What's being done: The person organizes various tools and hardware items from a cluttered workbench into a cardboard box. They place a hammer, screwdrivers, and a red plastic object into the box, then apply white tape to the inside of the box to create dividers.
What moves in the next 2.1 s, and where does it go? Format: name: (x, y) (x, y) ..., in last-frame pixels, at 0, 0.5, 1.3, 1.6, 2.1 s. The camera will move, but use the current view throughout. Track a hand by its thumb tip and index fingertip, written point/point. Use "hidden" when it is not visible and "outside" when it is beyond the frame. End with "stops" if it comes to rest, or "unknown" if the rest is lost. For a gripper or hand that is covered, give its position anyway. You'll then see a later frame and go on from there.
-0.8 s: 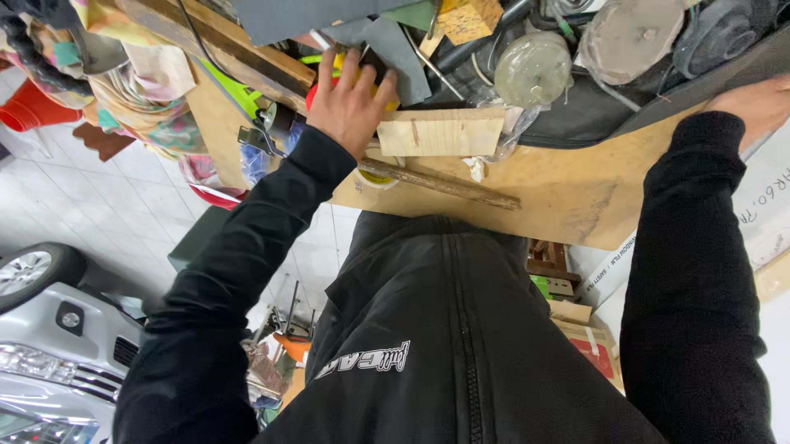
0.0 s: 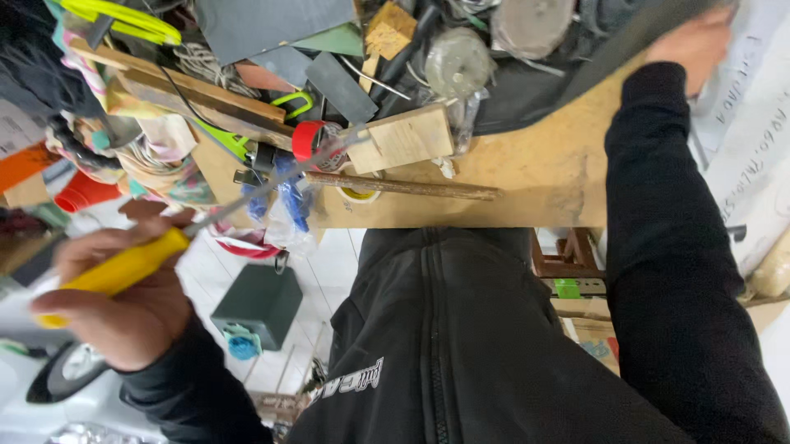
yellow-handled screwdriver: (195, 229) (391, 332) (577, 423) (570, 369) (545, 325)
left hand: (45, 304)/(125, 246) (340, 336)/(374, 308) (388, 264)/(387, 255) (389, 279)/(393, 273) (361, 310)/(358, 300)
right hand: (729, 11)/(696, 33) (508, 299)/(510, 268) (572, 432)/(574, 431) (571, 381)/(567, 372) (556, 341)/(552, 330)

